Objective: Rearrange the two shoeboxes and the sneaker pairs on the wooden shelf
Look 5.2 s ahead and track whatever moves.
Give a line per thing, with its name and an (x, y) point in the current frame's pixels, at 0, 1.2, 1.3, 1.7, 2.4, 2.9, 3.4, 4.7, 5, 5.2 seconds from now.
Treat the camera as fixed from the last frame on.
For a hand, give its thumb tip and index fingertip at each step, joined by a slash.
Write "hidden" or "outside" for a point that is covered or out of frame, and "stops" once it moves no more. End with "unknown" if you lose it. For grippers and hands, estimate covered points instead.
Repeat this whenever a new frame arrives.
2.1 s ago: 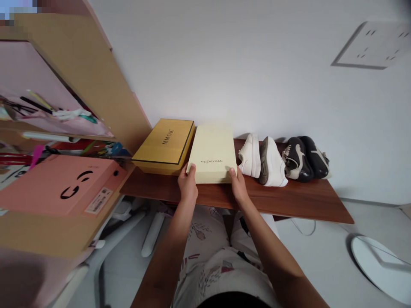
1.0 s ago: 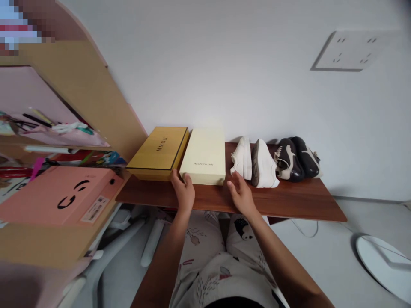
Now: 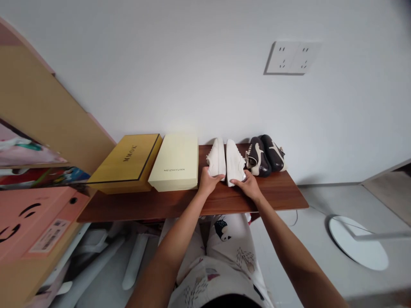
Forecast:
yellow shoebox: (127, 162) (127, 162) (127, 162) (127, 162) (127, 162) (127, 162) (127, 162) (129, 161) (121, 156) (116, 151)
left hand: (223, 176)/(212, 169) (217, 174)/(218, 168) (217, 174)/(217, 168) (235, 175)/(232, 158) (267, 174)/(261, 168) (263, 173)/(264, 165) (262, 175)/(264, 165) (110, 179)/(112, 186) unknown
right hand: (233, 180)/(238, 174) (228, 176)/(228, 167) (228, 176)/(228, 167) (252, 168)/(254, 160) (272, 163)/(278, 159) (273, 170)/(275, 162) (271, 170)/(271, 163) (177, 177)/(181, 183) (173, 174)/(183, 171) (162, 186)/(159, 179)

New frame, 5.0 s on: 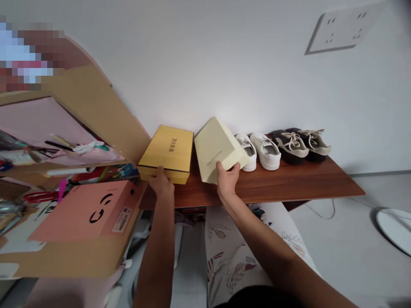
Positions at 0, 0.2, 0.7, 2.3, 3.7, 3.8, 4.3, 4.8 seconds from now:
white sneaker: (265, 151) (265, 151) (265, 151) (272, 148) stops
black sneaker with beige laces: (314, 144) (314, 144) (314, 144) (314, 144) (317, 136) (317, 136) (314, 138) (314, 138)
right hand: (219, 163)/(226, 160) (211, 174)/(206, 168) (213, 182)/(208, 180) (286, 161)/(290, 158) (333, 145)/(328, 144) (333, 145)/(328, 144) (332, 147)/(334, 146) (335, 174)/(340, 171)

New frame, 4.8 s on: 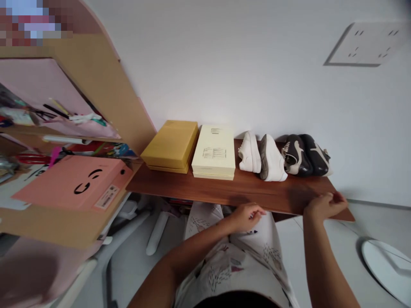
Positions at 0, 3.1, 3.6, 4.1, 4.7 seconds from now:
yellow shoebox: (171, 145) (163, 141) (167, 142) (166, 147) (166, 146)
right hand: (328, 196)/(334, 194) (164, 146)/(178, 146) (177, 153)/(183, 147) (180, 163)/(184, 161) (180, 181)/(182, 174)

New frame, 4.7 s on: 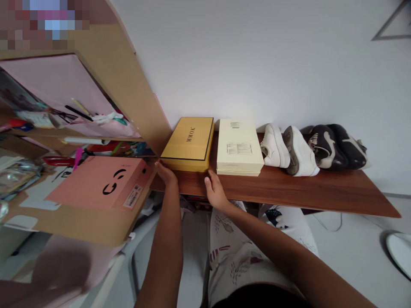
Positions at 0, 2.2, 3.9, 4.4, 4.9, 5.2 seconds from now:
left hand: (154, 162)/(163, 158) (212, 151)/(215, 146) (222, 159)/(220, 157) (220, 157)/(214, 152) (219, 153)/(214, 149) (230, 165)/(217, 157)
right hand: (207, 178)/(206, 171) (263, 159)/(261, 153) (271, 156)/(266, 146) unknown

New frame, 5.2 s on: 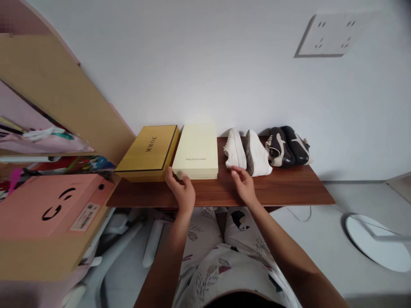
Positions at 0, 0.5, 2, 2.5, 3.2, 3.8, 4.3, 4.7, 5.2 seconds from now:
white sneaker: (258, 155) (257, 153) (250, 150) stops
black sneaker with beige laces: (279, 148) (279, 148) (279, 148) (279, 148) (278, 146) (273, 143) (269, 143) (271, 144) (272, 149)
left hand: (186, 173)/(174, 166) (238, 166)/(226, 157) (240, 167)/(238, 158) (237, 166)/(237, 158) (276, 165)/(274, 153) (286, 162)/(280, 156) (282, 163)/(281, 157) (282, 163)/(282, 155) (260, 191)/(262, 183)
right hand: (234, 173)/(232, 167) (267, 168)/(271, 165) (249, 165)/(253, 157) (244, 163)/(248, 155) (297, 151)/(302, 147) (294, 155)/(299, 151) (291, 159)/(292, 154) (291, 161)/(292, 154) (304, 180)/(305, 175)

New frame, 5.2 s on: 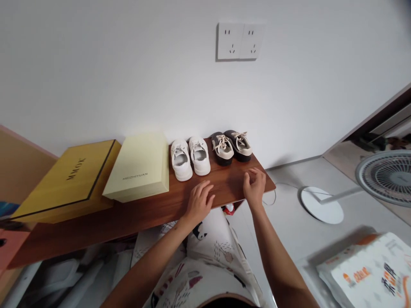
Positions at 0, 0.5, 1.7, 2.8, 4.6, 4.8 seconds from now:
yellow shoebox: (70, 181) (70, 181) (55, 180) (75, 181) (69, 179) (69, 179)
left hand: (211, 196)/(213, 187) (139, 215)/(142, 210) (59, 196)/(53, 200) (86, 215)/(85, 217) (185, 172)/(173, 167) (226, 170)/(221, 157)
right hand: (248, 175)/(249, 170) (214, 196)/(214, 193) (127, 185)/(143, 182) (134, 205)/(131, 206) (241, 153)/(251, 147) (238, 152)/(248, 145)

